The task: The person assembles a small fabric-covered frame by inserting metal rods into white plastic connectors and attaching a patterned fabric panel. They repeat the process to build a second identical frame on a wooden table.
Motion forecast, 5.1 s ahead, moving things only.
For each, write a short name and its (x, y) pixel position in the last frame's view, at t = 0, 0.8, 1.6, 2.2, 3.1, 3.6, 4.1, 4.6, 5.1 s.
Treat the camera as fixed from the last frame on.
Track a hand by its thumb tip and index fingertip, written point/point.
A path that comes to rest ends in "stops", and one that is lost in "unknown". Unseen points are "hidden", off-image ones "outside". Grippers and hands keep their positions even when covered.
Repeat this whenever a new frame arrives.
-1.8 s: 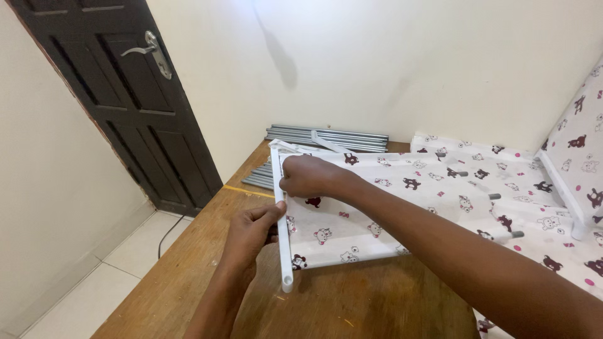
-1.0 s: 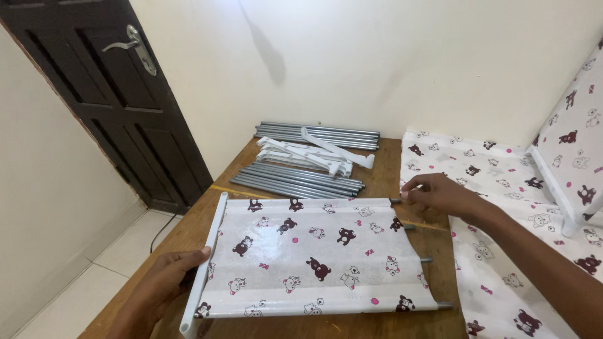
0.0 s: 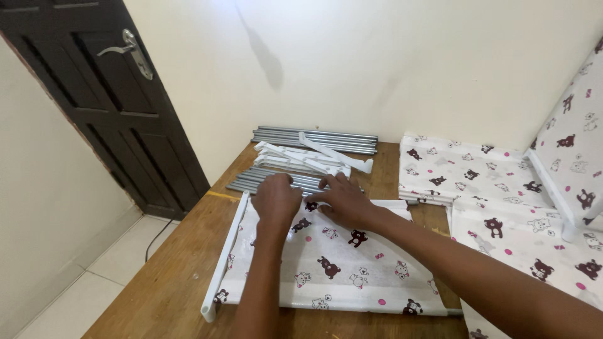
bear-print fabric shelf panel with rods and end connector: (325, 254) (335, 241) (336, 241) (327, 244) (314, 251) (355, 235) (370, 237) (382, 233) (372, 232)
white plastic connector bar: (334, 153) (334, 143) (345, 143) (440, 161) (507, 227) (504, 221) (518, 216) (547, 210) (557, 215)
left hand: (296, 191)/(291, 184) (307, 195)/(306, 190) (328, 180)/(324, 175) (434, 179)/(432, 185) (403, 202)/(397, 201) (434, 157)/(426, 149) (457, 161)/(451, 156) (466, 154)/(462, 152) (466, 158)/(462, 155)
right hand: (322, 212)/(308, 203) (350, 177)/(350, 166) (381, 159)/(384, 153) (456, 191)/(454, 205) (487, 169)/(476, 160) (487, 170)/(473, 152) (495, 165)/(482, 145) (509, 157)/(495, 138) (508, 162)/(497, 144)

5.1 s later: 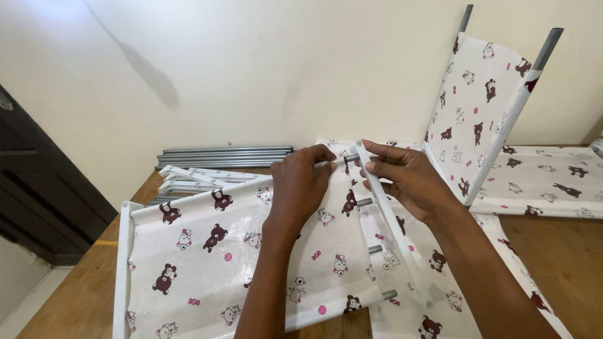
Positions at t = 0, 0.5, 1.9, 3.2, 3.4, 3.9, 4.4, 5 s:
bear-print fabric shelf panel with rods and end connector: (253, 256) (257, 259) (270, 250) (274, 252) (275, 251) (273, 252) (273, 248) (274, 239)
white plastic connector bar: (390, 218) (390, 220) (393, 212) (394, 217) (390, 216) (389, 214) (380, 200) (380, 182)
left hand: (332, 165)/(331, 162) (338, 164)/(338, 162) (369, 196)/(367, 184) (369, 199)/(362, 195) (364, 192)/(356, 194) (358, 194)/(354, 199) (355, 186)/(344, 191) (380, 201)/(370, 205)
right hand: (368, 165)/(363, 147) (368, 166)/(362, 147) (374, 176)/(365, 158) (372, 180)/(364, 164) (370, 179)/(362, 164) (367, 177)/(362, 163) (376, 195)/(368, 176) (388, 185)/(382, 176)

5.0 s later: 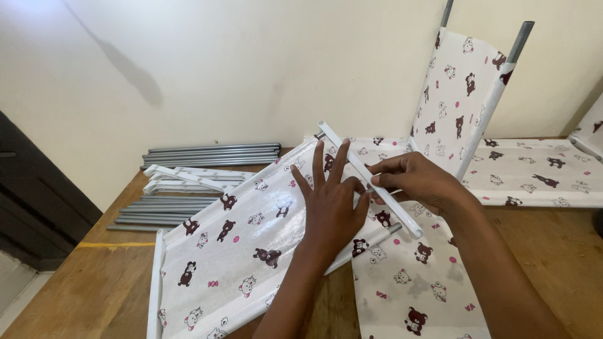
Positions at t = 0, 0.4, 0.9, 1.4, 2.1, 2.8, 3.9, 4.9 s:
bear-print fabric shelf panel with rods and end connector: (264, 237) (263, 239) (266, 240) (267, 241) (270, 243) (271, 246) (279, 230) (291, 169)
white plastic connector bar: (368, 177) (368, 182) (367, 180) (364, 178) (361, 177) (361, 177) (369, 171) (397, 153)
left hand: (369, 196)/(358, 200) (366, 193)/(358, 200) (367, 194)/(359, 202) (365, 191)/(358, 198) (377, 224)/(377, 222) (390, 221)/(379, 228) (179, 231)/(167, 253) (174, 174)/(172, 160)
right hand: (375, 180)/(370, 171) (373, 182)/(365, 176) (371, 181)/(365, 177) (366, 181)/(359, 177) (374, 180)/(367, 175) (375, 184)/(367, 177) (377, 179)/(367, 168) (409, 147)/(389, 144)

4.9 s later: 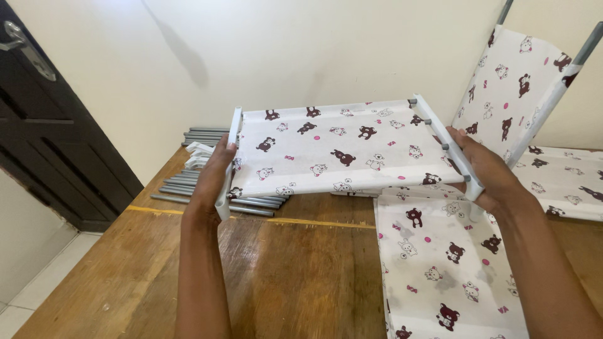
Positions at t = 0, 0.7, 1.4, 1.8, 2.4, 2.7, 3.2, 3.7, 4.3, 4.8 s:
bear-print fabric shelf panel with rods and end connector: (339, 151) (338, 184) (349, 200) (357, 231) (342, 245) (339, 233) (334, 227) stops
white plastic connector bar: (447, 143) (461, 172) (471, 194) (460, 201) (431, 198) (412, 184) (413, 189) (416, 192) (401, 190) (390, 182)
left hand: (234, 144)/(227, 133) (226, 146)/(229, 135) (240, 168)/(235, 157) (254, 200)/(246, 209) (241, 175)/(241, 199) (250, 183)/(245, 197) (228, 206)/(228, 188) (223, 197)/(226, 182) (218, 191)/(216, 187) (232, 201)/(230, 199)
right hand: (461, 136)/(438, 134) (457, 136)/(448, 127) (433, 162)/(445, 143) (425, 172)/(442, 161) (407, 186)/(409, 165) (396, 171)/(391, 157) (390, 169)/(393, 162) (405, 162)/(395, 156) (364, 156)/(359, 149) (274, 177)/(273, 174)

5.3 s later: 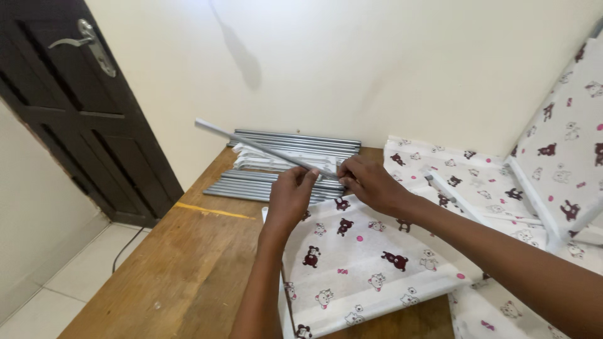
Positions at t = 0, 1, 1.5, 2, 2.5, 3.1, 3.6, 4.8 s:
gray metal rod: (269, 151) (464, 93) (459, 94) (455, 93) (459, 99) stops
gray metal rod: hidden hidden hidden hidden (287, 182) (290, 172) (476, 101) outside
left hand: (315, 170)/(312, 176) (331, 247)/(325, 213) (330, 247)/(323, 212) (329, 243)/(322, 214) (317, 211)/(307, 192) (303, 192)/(300, 191) (296, 206)/(286, 213) outside
right hand: (344, 179)/(344, 176) (435, 152)/(438, 151) (432, 156)/(440, 155) (424, 154)/(435, 158) (344, 183)/(338, 182) (361, 182)/(354, 179) (488, 204)/(488, 202) (586, 277)/(590, 271)

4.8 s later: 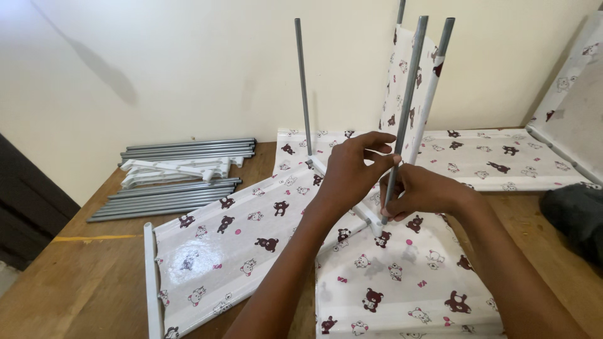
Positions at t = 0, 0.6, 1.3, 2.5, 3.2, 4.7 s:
gray metal rod: (404, 118) (401, 123) (403, 130) (395, 180) hidden hidden
gray metal rod: hidden hidden hidden (163, 184) (109, 166) (99, 137)
left hand: (395, 160)/(390, 141) (395, 161)/(392, 152) (394, 175)/(394, 162) (124, 217)/(130, 214) (128, 197)/(131, 198) (118, 194)/(116, 183)
right hand: (387, 213)/(391, 208) (389, 214)/(390, 213) (385, 202)/(393, 202) (218, 182)/(216, 177) (183, 182)/(187, 181) (132, 214)/(130, 214)

